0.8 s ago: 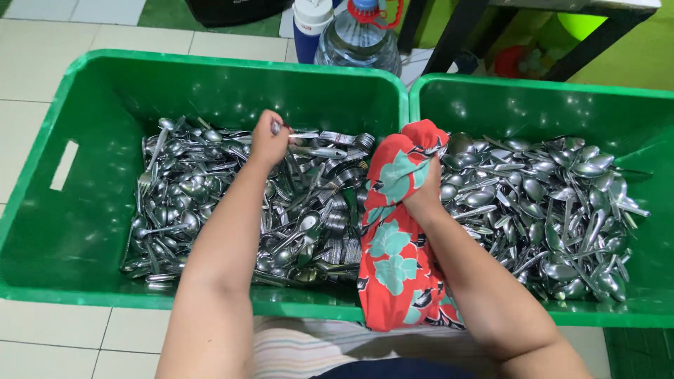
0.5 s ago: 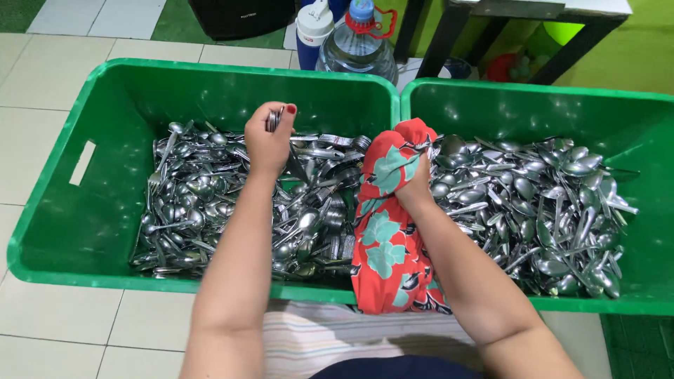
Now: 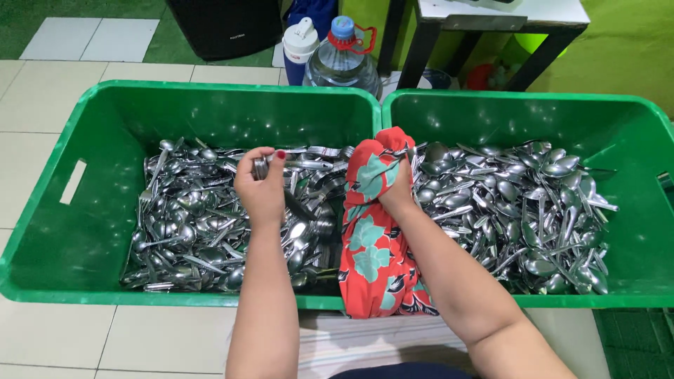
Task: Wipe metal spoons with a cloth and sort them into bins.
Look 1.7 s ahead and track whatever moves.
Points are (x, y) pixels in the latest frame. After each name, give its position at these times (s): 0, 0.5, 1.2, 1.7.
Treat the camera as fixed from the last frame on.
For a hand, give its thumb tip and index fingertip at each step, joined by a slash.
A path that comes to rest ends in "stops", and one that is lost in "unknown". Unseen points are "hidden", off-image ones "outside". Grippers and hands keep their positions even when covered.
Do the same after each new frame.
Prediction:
bunch of metal cutlery: (274, 181) (290, 189) (307, 184) (333, 189)
left hand: (282, 150)/(277, 152) (265, 160)/(288, 167) (266, 177)/(293, 156) (308, 182)/(321, 146)
right hand: (374, 137)/(374, 148) (366, 152)/(375, 161) (384, 147)/(373, 166) (361, 180)/(353, 164)

